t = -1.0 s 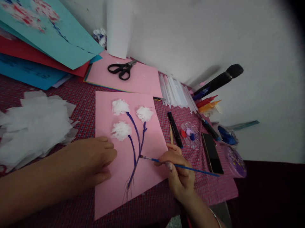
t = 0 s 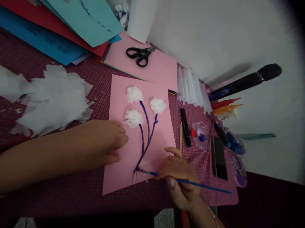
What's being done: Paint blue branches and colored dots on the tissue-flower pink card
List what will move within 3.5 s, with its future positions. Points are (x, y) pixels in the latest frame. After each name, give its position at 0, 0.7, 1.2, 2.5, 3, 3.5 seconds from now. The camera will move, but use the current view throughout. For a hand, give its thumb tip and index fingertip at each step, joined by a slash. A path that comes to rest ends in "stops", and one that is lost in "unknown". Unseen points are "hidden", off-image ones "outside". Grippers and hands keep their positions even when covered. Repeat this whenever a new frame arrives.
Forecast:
thin blue paintbrush: (181, 181) (181, 183) (196, 153) (179, 130) stops
right hand: (167, 176)/(159, 181) (168, 182)/(157, 187) (195, 152)/(186, 151) (173, 129)/(167, 131) (172, 130)/(165, 133) (173, 130)/(165, 137)

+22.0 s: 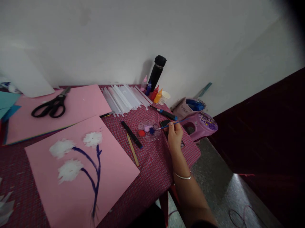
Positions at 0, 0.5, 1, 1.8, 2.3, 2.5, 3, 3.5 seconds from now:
thin blue paintbrush: (171, 124) (167, 125) (159, 129) (119, 150) (119, 145) (119, 145) (116, 145) (115, 144)
right hand: (170, 122)/(168, 125) (168, 121)/(167, 126) (163, 124)/(162, 127) (113, 152)/(111, 157) (114, 148)/(113, 152) (114, 147)/(113, 151) (108, 147)/(106, 151) (107, 147)/(104, 150)

